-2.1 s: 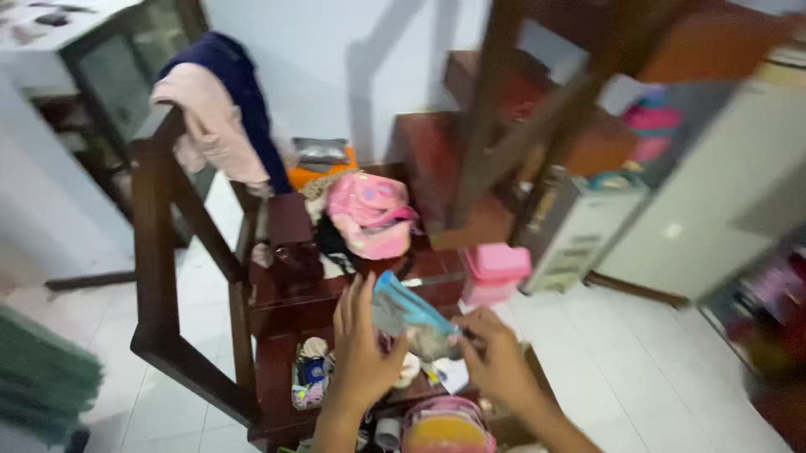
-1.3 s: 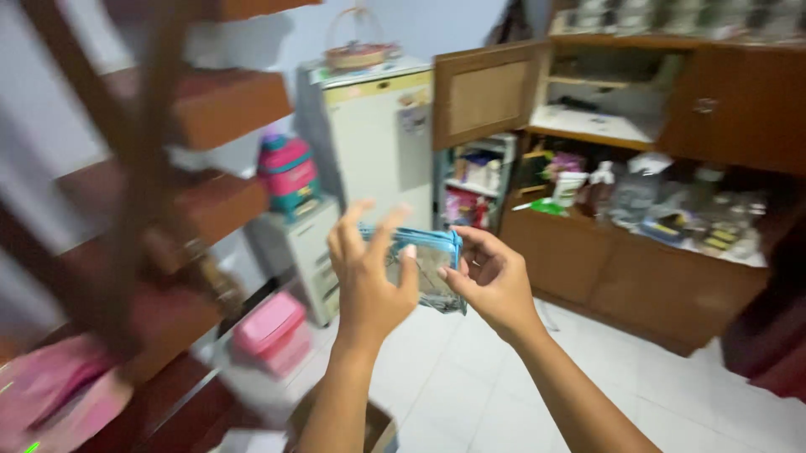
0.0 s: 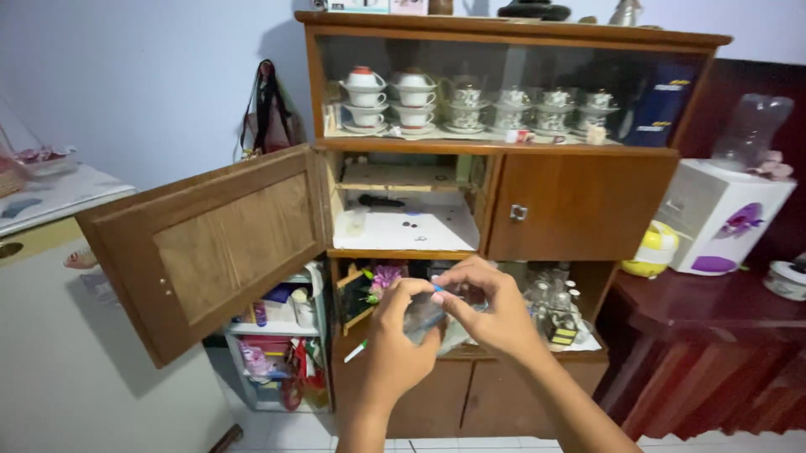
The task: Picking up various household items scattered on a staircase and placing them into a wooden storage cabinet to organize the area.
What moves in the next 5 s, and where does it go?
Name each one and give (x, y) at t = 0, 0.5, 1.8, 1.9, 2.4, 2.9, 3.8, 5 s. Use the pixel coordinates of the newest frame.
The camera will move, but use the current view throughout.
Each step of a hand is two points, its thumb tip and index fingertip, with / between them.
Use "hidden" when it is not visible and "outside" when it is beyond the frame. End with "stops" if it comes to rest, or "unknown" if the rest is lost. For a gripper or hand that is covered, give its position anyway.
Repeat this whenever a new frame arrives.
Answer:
clear pouch with light blue trim: (428, 315) (385, 268) (385, 211) (386, 201) (381, 173) (368, 156) (359, 149) (351, 154)
left hand: (438, 319)/(430, 290) (394, 276)/(392, 248) (366, 195)/(360, 188) (365, 195)/(356, 182) (369, 193)/(364, 175) (372, 181)/(359, 162) (366, 177)/(361, 174) (356, 182)/(351, 180)
right hand: (438, 298)/(439, 287) (410, 250)/(416, 260) (404, 214)/(412, 210) (404, 205)/(412, 204) (391, 164)/(399, 168) (373, 145)/(377, 146) (367, 160)/(365, 143) (361, 174)/(360, 164)

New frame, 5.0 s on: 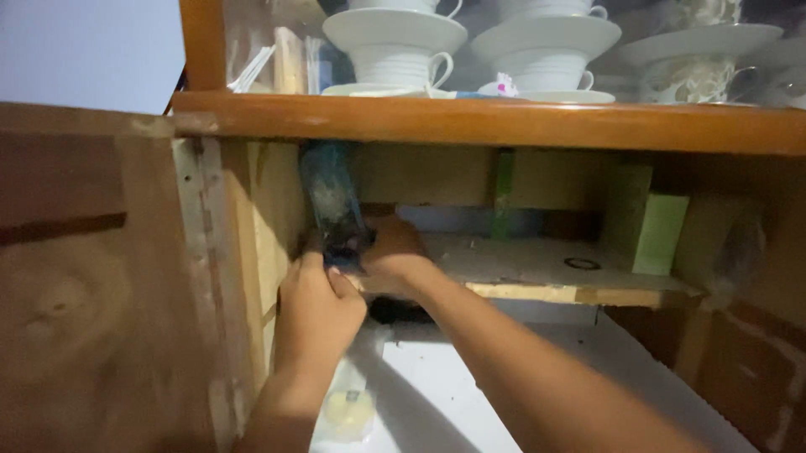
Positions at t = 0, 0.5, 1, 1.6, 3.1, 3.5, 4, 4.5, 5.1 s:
clear pouch with light blue trim: (332, 205) (208, 278) stops
right hand: (358, 254)/(358, 232) outside/(266, 439) unknown

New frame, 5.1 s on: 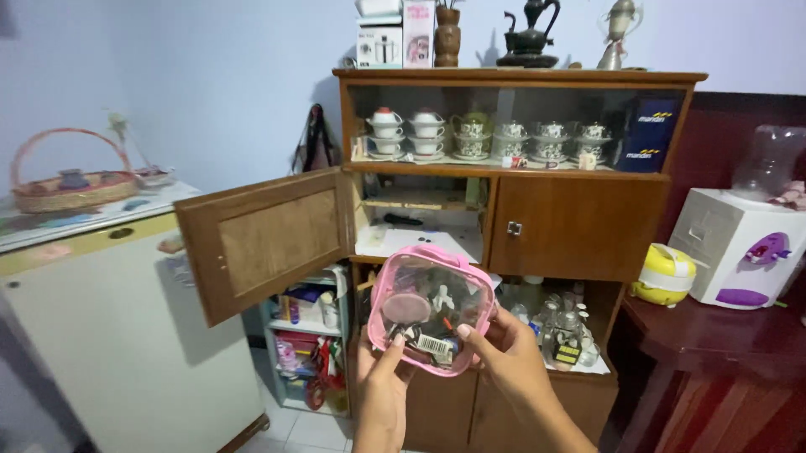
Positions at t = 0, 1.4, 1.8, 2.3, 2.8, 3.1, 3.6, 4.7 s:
clear pouch with pink trim: (431, 311) (383, 196) (372, 192) (365, 190) (366, 189) (369, 186) hidden hidden
left hand: (396, 341)/(384, 311) (395, 208)/(388, 196) (381, 201)/(378, 199) (368, 201)/(366, 197) (369, 197)/(366, 195) (373, 197)/(369, 192) (368, 212)/(368, 205) outside
right hand: (461, 329)/(461, 318) (395, 195)/(401, 195) (385, 192)/(390, 192) (374, 192)/(375, 189) (379, 188)/(378, 185) (378, 193)/(383, 175) (374, 192)/(377, 190) outside

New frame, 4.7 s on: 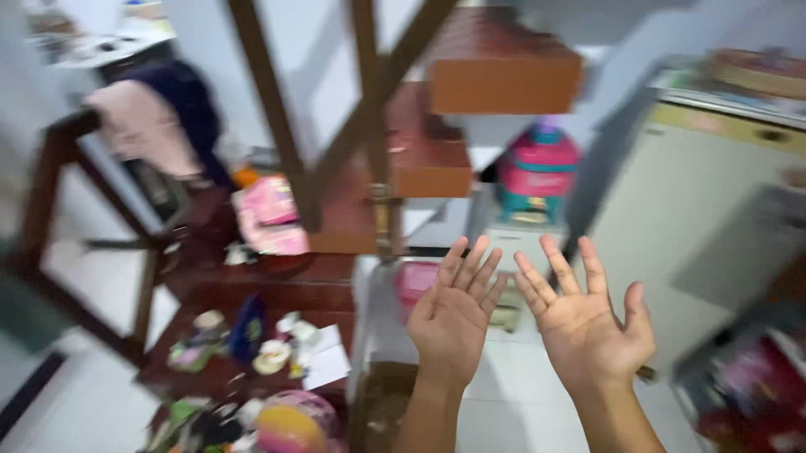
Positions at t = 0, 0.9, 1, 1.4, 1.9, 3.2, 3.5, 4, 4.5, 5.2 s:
dark blue zip bag with handles: (247, 330) (247, 330) (247, 330) (247, 330) (253, 330) (227, 235) (276, 253) (473, 325) outside outside
left hand: (436, 275)/(467, 239) (71, 311)/(103, 276) (66, 318)/(96, 286) (75, 329)/(105, 308) (84, 340)/(111, 321) (220, 249)/(254, 248) (266, 262)/(301, 258) (484, 316)/(544, 344) outside outside
right hand: (648, 277)/(582, 235) (231, 253)/(206, 255) (226, 261)/(205, 264) (230, 321)/(233, 318) (254, 355)/(262, 349) (277, 230)/(278, 221) (336, 251)/(342, 247) (377, 393)/(434, 342) outside unknown

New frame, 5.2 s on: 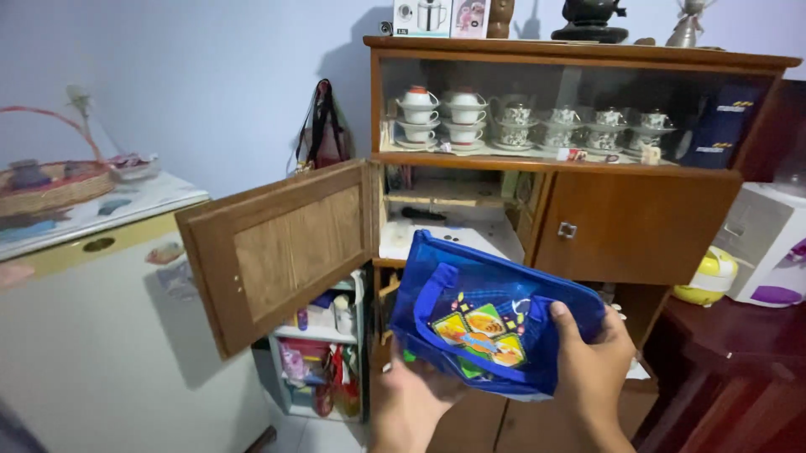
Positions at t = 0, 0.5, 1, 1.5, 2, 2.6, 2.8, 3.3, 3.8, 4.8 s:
dark blue zip bag with handles: (494, 321) (461, 241) (453, 197) (443, 188) (421, 168) (419, 171) (422, 177) stops
left hand: (370, 376)/(409, 314) (432, 251)/(417, 248) (427, 207)/(419, 208) (417, 206)/(416, 188) (423, 211)/(417, 186) (424, 206)/(419, 194) (422, 203)/(419, 200) (365, 203)/(378, 187) (322, 253)/(329, 224) unknown
right hand: (555, 305)/(562, 301) (485, 277)/(497, 263) (462, 215)/(464, 216) (451, 199)/(452, 203) (422, 185)/(429, 189) (418, 187)/(425, 173) (422, 194)/(427, 179) (432, 187)/(419, 176) (427, 213)/(386, 202) unknown

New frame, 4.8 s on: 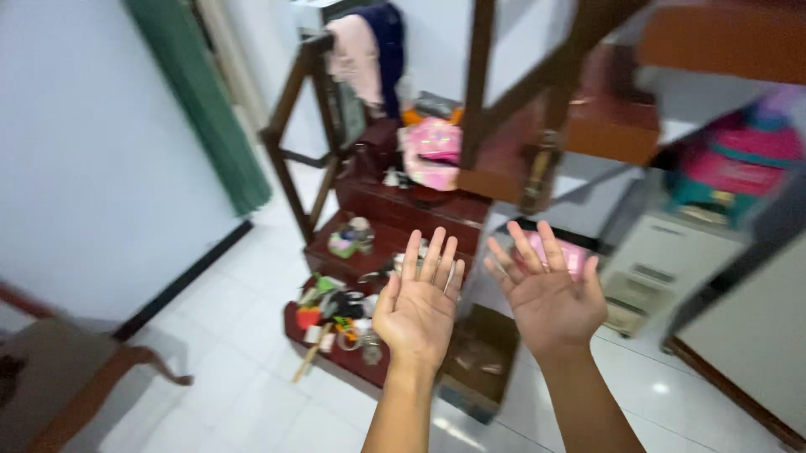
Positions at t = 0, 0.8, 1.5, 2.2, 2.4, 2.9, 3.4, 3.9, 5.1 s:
clear plastic cup of small items: hidden (362, 233) (362, 233) (367, 230) (365, 191) (422, 134) (669, 263) outside hidden
left hand: (392, 272)/(419, 230) (246, 221)/(263, 209) (300, 271)/(314, 269) (310, 272)/(316, 262) (342, 211)/(342, 195) (435, 163)/(440, 143) (699, 318)/(694, 267) outside unknown
right hand: (598, 255)/(539, 222) (384, 182)/(367, 180) (378, 244)/(378, 246) (380, 240)/(376, 243) (380, 202)/(376, 204) (449, 151)/(444, 164) (597, 300)/(736, 246) outside unknown

